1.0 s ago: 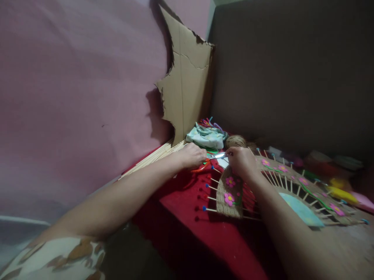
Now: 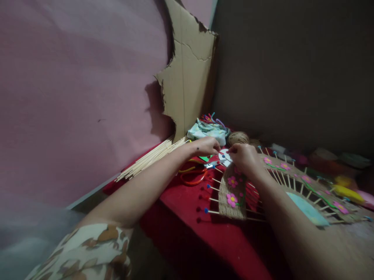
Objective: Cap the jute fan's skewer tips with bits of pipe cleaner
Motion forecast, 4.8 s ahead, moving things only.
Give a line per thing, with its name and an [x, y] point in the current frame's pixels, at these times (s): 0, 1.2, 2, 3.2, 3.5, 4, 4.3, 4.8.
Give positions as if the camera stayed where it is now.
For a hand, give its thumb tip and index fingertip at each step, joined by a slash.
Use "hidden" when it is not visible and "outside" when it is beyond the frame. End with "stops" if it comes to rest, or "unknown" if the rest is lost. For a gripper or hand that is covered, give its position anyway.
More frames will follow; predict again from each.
left hand: [217, 156]/[219, 157] [229, 157]/[224, 159] [229, 156]/[224, 160] [224, 154]/[219, 160] [217, 147]/[217, 149] [238, 141]/[238, 142] [246, 143]/[244, 141] [246, 145]/[245, 143]
right hand: [232, 152]/[228, 152] [254, 143]/[248, 143] [256, 146]/[251, 147] [246, 154]/[243, 156] [245, 152]/[240, 152] [249, 148]/[241, 147] [250, 144]/[245, 145] [250, 144]/[247, 143]

